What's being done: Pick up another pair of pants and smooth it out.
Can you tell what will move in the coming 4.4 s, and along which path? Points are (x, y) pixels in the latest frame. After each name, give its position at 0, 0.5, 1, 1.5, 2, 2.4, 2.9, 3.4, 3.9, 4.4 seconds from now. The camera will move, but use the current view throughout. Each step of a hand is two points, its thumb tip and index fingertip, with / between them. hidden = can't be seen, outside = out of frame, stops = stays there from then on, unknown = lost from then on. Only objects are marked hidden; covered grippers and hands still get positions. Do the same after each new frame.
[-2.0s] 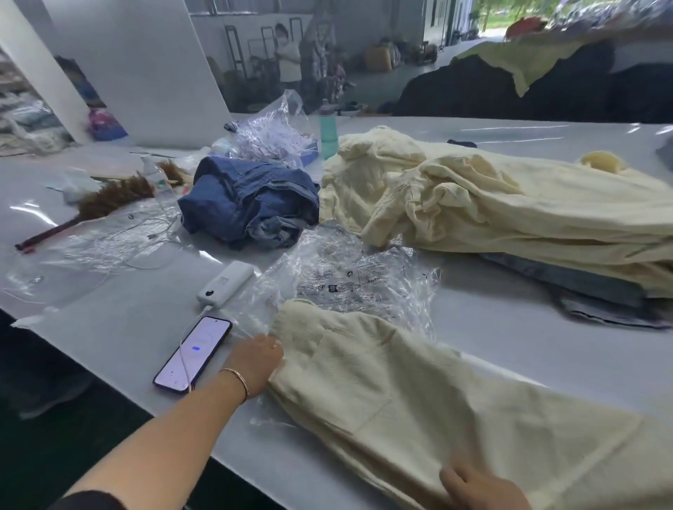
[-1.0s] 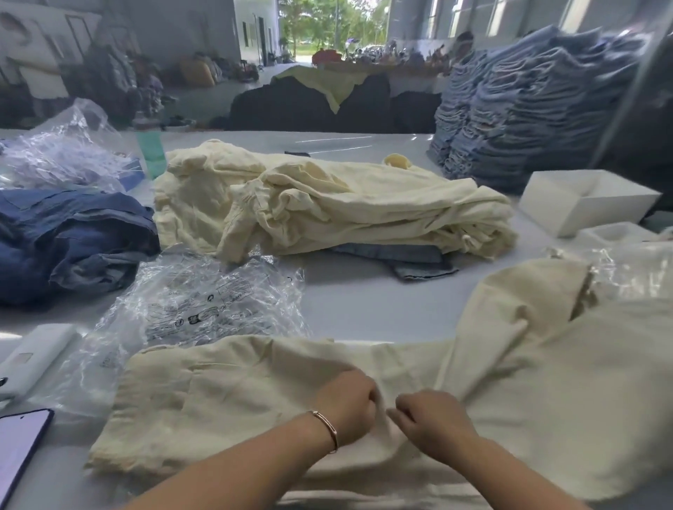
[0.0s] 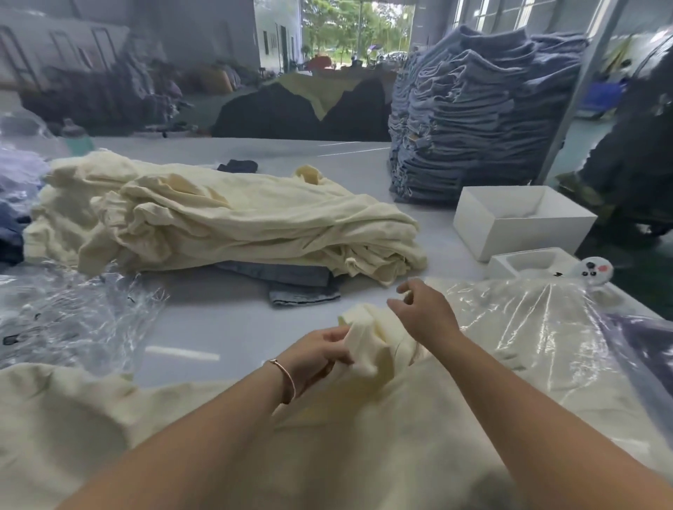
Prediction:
cream pants: (326, 431) (271, 440) (255, 473) (264, 492) (298, 486) (276, 479) (210, 490) (241, 435) (260, 436) (252, 433)
left hand: (352, 363)/(371, 340) (360, 471)/(397, 438) outside outside outside outside (200, 508)/(197, 498) (217, 440)/(196, 401) (252, 504)/(243, 462) (212, 472)/(200, 483)
right hand: (387, 298)/(398, 287) (373, 368)/(348, 342) (390, 414)/(476, 380) (396, 467)/(399, 433) outside (553, 509)/outside (475, 375)/(478, 374) (550, 356)/(522, 328) (534, 372)/(498, 322) (546, 370)/(518, 346)

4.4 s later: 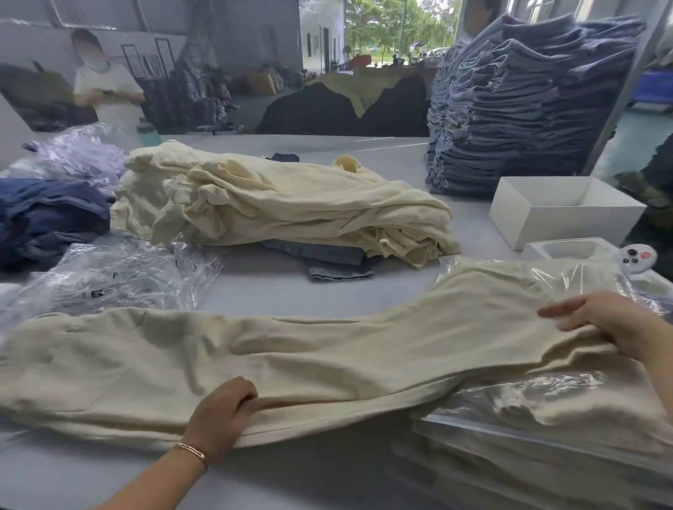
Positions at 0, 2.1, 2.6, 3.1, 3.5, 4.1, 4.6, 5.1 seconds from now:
cream pants: (294, 368) hidden hidden hidden (285, 365) (222, 344) (201, 358) (194, 370)

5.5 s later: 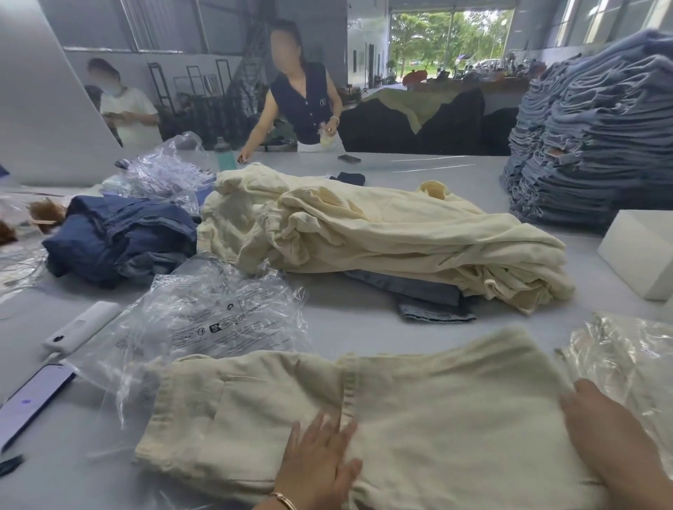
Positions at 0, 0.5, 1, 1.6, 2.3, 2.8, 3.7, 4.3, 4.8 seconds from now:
cream pants: (363, 426) (362, 420) (357, 404) (364, 390) (354, 412) (346, 430) (392, 431) (460, 429) (451, 437)
left hand: (357, 455)/(355, 416) (298, 375)/(300, 354) (305, 357)/(276, 363) (322, 334)/(320, 335) (252, 407)/(250, 392) (184, 416)/(166, 425) (262, 355)/(274, 338) (388, 399)/(376, 380) (398, 410)/(382, 401)
right hand: (564, 398)/(570, 406) (406, 430)/(403, 396) (410, 388)/(413, 388) (395, 367)/(403, 372) (335, 410)/(351, 377) (323, 484)/(323, 468) (372, 423)/(374, 405) (544, 398)/(547, 387) (541, 423)/(543, 405)

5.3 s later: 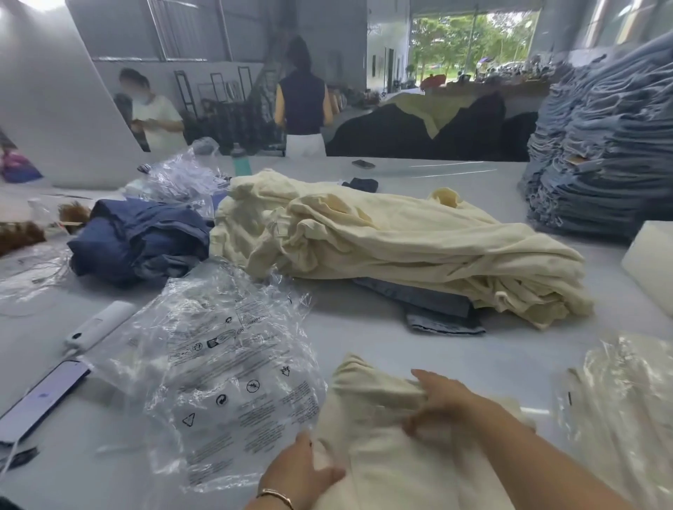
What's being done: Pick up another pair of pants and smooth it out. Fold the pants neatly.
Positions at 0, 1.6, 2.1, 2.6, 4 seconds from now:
cream pants: (405, 447) (386, 418) (365, 447) (365, 470) (325, 431)
clear printed plastic bag: (226, 379) (226, 379) (226, 379) (232, 396) (221, 350)
left hand: (348, 465)/(318, 416) (350, 491)/(356, 499) (324, 470)/(331, 454) outside/(238, 467) (287, 412)/(295, 399)
right hand: (402, 422)/(413, 364) (410, 416)/(393, 398) unknown

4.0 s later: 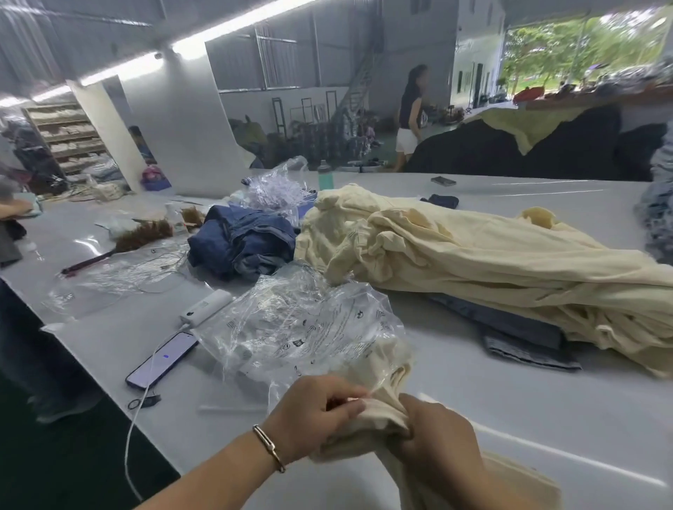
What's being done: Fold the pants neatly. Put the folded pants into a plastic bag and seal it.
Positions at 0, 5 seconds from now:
cream pants: (400, 426) (465, 427)
clear printed plastic bag: (310, 336) (470, 443)
left hand: (367, 399)/(374, 390) (358, 484)/(369, 452)
right hand: (381, 425)/(396, 409) outside/(537, 484)

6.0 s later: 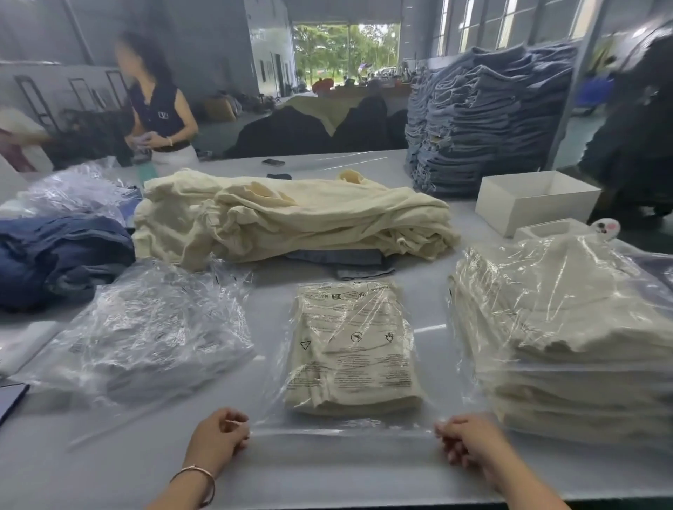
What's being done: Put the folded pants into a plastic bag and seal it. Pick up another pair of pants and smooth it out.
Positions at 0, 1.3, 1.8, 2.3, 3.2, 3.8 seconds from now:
cream pants: (352, 347) hidden hidden hidden (571, 277) hidden
clear printed plastic bag: (350, 355) hidden hidden hidden (566, 277) hidden

